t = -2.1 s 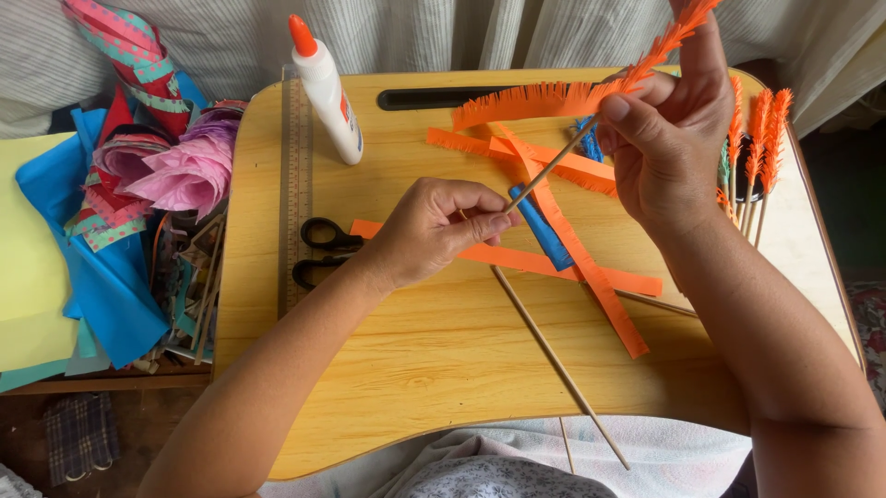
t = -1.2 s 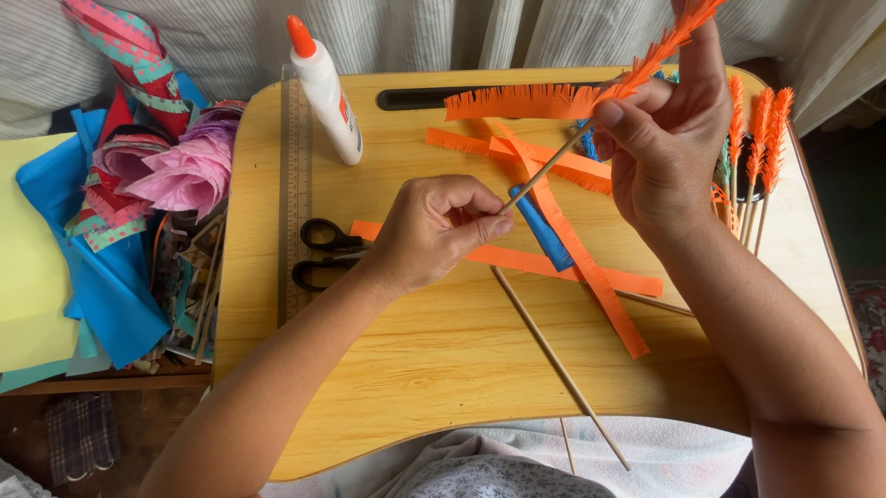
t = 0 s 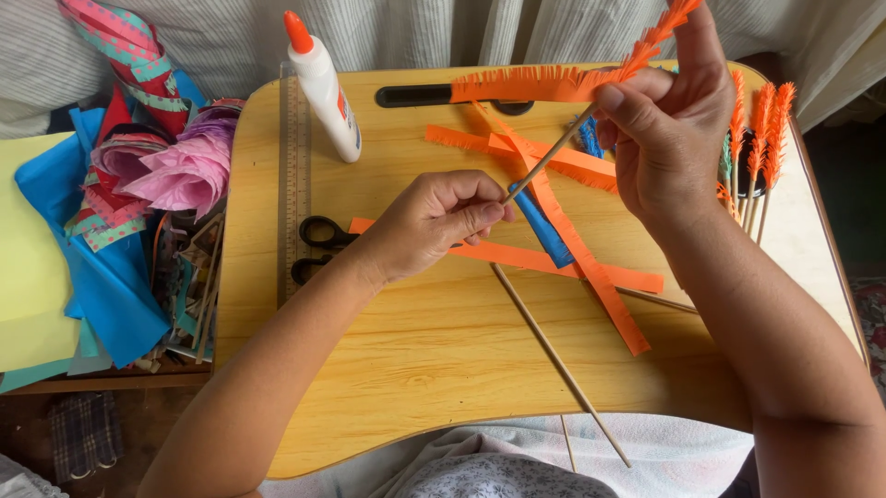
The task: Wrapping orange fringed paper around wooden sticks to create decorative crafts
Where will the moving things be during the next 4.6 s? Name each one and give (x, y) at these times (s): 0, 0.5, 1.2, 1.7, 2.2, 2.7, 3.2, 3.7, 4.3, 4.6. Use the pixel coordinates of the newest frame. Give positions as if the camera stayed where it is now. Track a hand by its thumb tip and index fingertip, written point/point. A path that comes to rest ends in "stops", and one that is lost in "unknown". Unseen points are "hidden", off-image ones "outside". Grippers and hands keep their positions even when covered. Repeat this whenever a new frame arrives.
wooden skewer wrapped in orange fringed paper: (611, 83) (608, 86) (600, 98) (591, 103) (591, 103) stops
left hand: (502, 214)/(507, 217) (506, 202)/(496, 216) (496, 217)/(503, 234) (504, 228)/(495, 239) (507, 229)/(496, 233) (511, 234)/(497, 231) (513, 233)/(485, 233) (498, 217)/(515, 230) (504, 229)/(499, 231) (505, 229)/(500, 229)
right hand: (599, 91)/outside (595, 92)/outside (585, 107)/outside (572, 114)/(624, 4) (575, 108)/(625, 2) (576, 115)/outside (573, 113)/(630, 2) (581, 109)/(625, 5) (572, 116)/(619, 11) (569, 120)/(615, 9)

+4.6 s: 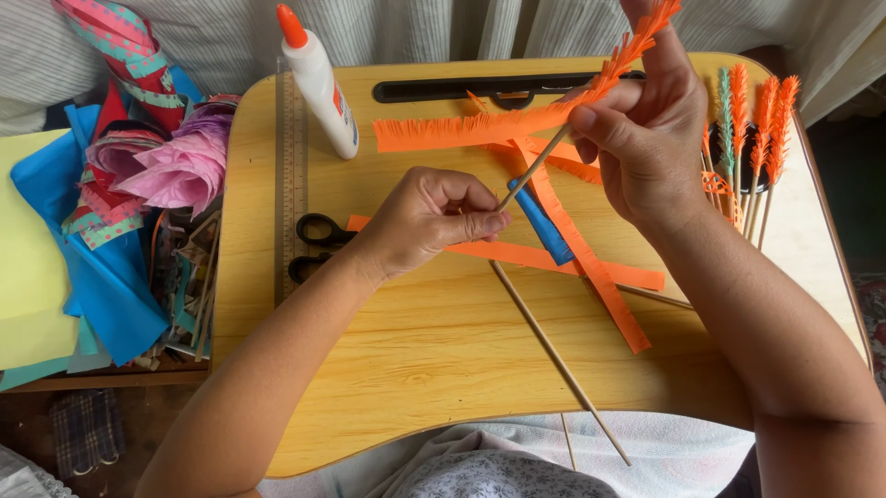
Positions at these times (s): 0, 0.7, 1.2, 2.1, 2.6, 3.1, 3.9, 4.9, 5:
wooden skewer wrapped in orange fringed paper: (587, 101) (589, 109) (582, 108) (579, 105) (578, 107) (586, 98) (532, 166) (509, 182) (512, 181)
left hand: (505, 225)/(499, 225) (513, 227)/(495, 236) (509, 230)/(489, 222) (506, 225)/(505, 236) (509, 225)/(507, 230) (481, 204)/(476, 200) (331, 181)/(297, 191) (457, 255)/(440, 259) (492, 282)/(479, 283)
right hand: (570, 113)/outside (577, 113)/outside (570, 111)/(613, 1) (563, 113)/outside (558, 119)/(629, 3) (570, 106)/outside (570, 127)/(603, 80) (514, 163)/(535, 137) (505, 162)/(541, 123)

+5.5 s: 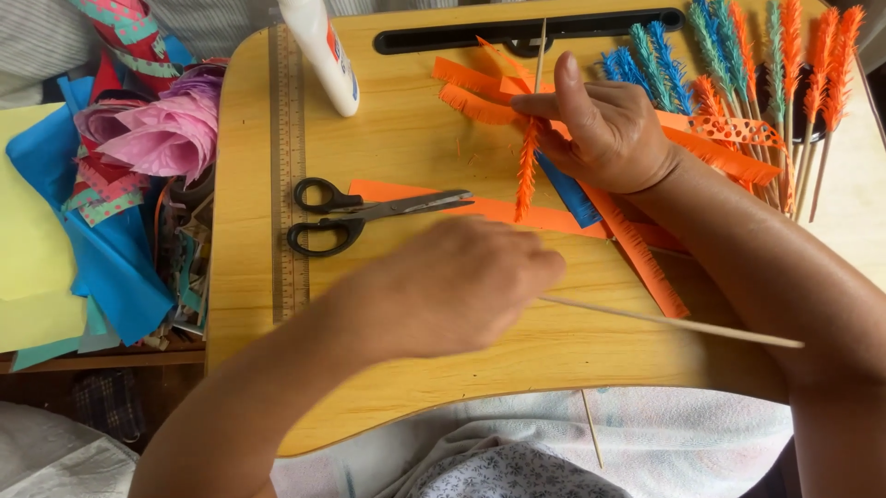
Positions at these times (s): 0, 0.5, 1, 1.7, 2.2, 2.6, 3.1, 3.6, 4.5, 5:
wooden skewer wrapped in orange fringed paper: (533, 127) (524, 139) (526, 144) (527, 134) (523, 136) (523, 136) (525, 137) (556, 114) (612, 57) (613, 49)
thick bare wooden stick: (644, 317) (320, 99) (346, 67) (406, 227) (401, 224) (409, 222) (405, 229) (389, 192) (451, 206) (421, 204)
left hand: (513, 281)/(513, 297) (190, 107)/(180, 79) (381, 72)/(366, 89) (479, 161)/(468, 182) (466, 153)/(460, 174) (461, 154)/(461, 173) (455, 159)/(451, 175) (457, 125)/(442, 146) (514, 148)/(500, 146) (491, 143)/(490, 145)
right hand: (525, 110)/(566, 66) (527, 130)/(558, 111) (538, 122)/(569, 97) (529, 121)/(545, 78) (524, 133)/(536, 81) (525, 128)/(536, 85) (529, 125)/(539, 88) (517, 108)/outside (552, 66)/outside (562, 67)/outside

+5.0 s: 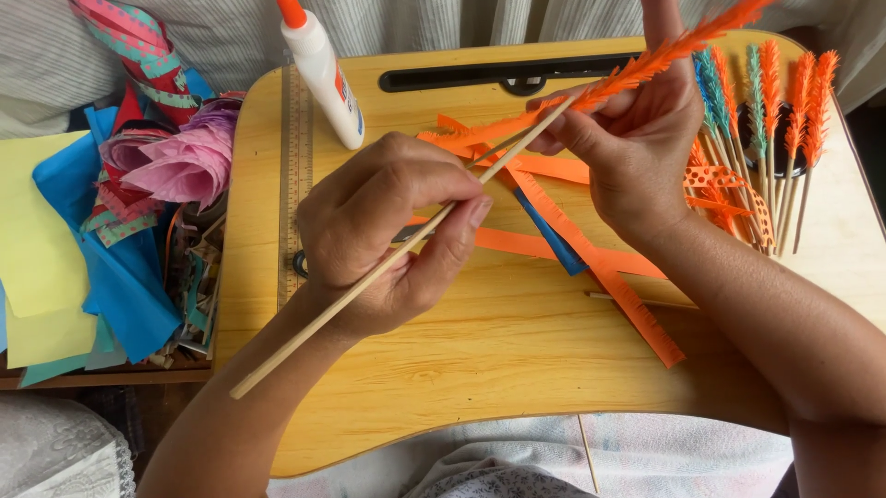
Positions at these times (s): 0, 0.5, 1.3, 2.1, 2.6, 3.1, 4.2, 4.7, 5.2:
wooden skewer wrapped in orange fringed paper: (595, 97) (568, 116) (549, 143) (586, 92) (577, 106) (564, 100) (570, 118) (558, 114) (551, 106)
thick bare wooden stick: (413, 242) (339, 163) (345, 136) (433, 234) (446, 211) stops
left hand: (475, 189)/(474, 191) (406, 142)/(398, 143) (412, 136)/(408, 126) (455, 189)/(444, 173) (506, 216)/(532, 221) (502, 199)/(524, 203) (521, 226)/(539, 241) (511, 209)/(524, 225) (507, 205)/(520, 224)
right hand: (548, 113)/outside (538, 145)/(571, 11) (529, 185)/(518, 54) (571, 97)/(588, 0) (557, 118)/(588, 0) (545, 111)/(584, 21) (572, 134)/(562, 129) (552, 124)/(567, 115) (565, 117)/(553, 111)

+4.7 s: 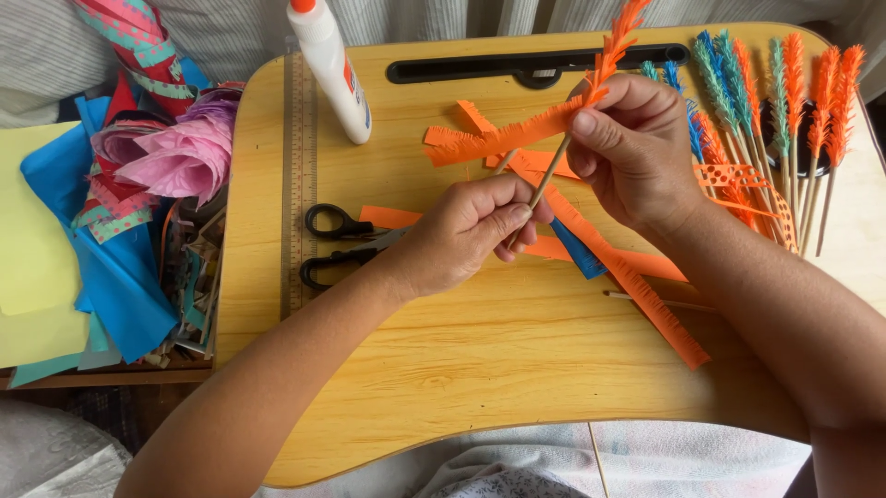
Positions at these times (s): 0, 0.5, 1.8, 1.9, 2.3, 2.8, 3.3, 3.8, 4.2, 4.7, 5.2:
wooden skewer wrapped in orange fringed paper: (581, 108) (575, 99) (616, 163) (615, 165) (610, 165) (623, 166) (616, 176) (616, 171) (625, 177) stops
left hand: (529, 208)/(542, 225) (525, 204)/(539, 223) (558, 265)/(566, 281) (563, 270)/(569, 287) (562, 267)/(582, 282) (555, 268)/(581, 275) (553, 270)/(582, 282) (549, 263)/(563, 280) (553, 267)/(563, 287) (553, 267)/(565, 280) (557, 268)/(564, 278)
right hand: (575, 118)/(590, 108) (588, 111)/(577, 105) (611, 174)/(619, 179) (609, 181)/(615, 186) (601, 179)/(599, 182) (602, 192)/(592, 189) (599, 199)/(593, 197) (616, 200)/(612, 192) (621, 193)/(611, 194) (618, 196)/(615, 201) (617, 196)/(619, 195)

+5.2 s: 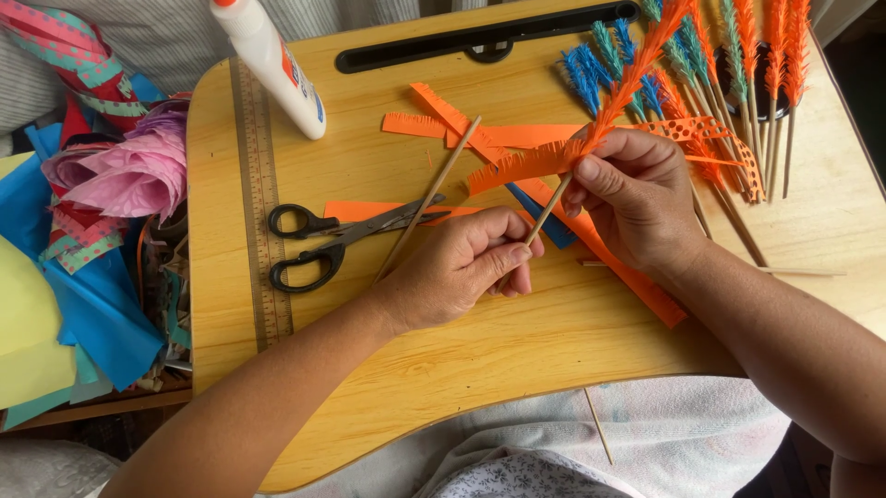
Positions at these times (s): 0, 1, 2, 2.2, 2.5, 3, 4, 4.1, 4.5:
left hand: (528, 249)/(536, 257) (532, 255)/(535, 262) (535, 257)/(535, 263) (534, 259)/(534, 262) (538, 260)/(534, 262) (538, 260)/(536, 259) (542, 266)/(531, 258) (541, 266)/(534, 256) (534, 252)/(538, 257)
right hand: (582, 169)/(584, 167) (570, 172)/(578, 175) (568, 174)/(577, 175) (567, 174)/(572, 175) (567, 177)/(569, 176) (565, 174)/(564, 172) (568, 172)/(565, 182) (570, 170)/(566, 180) (577, 159)/(570, 170)

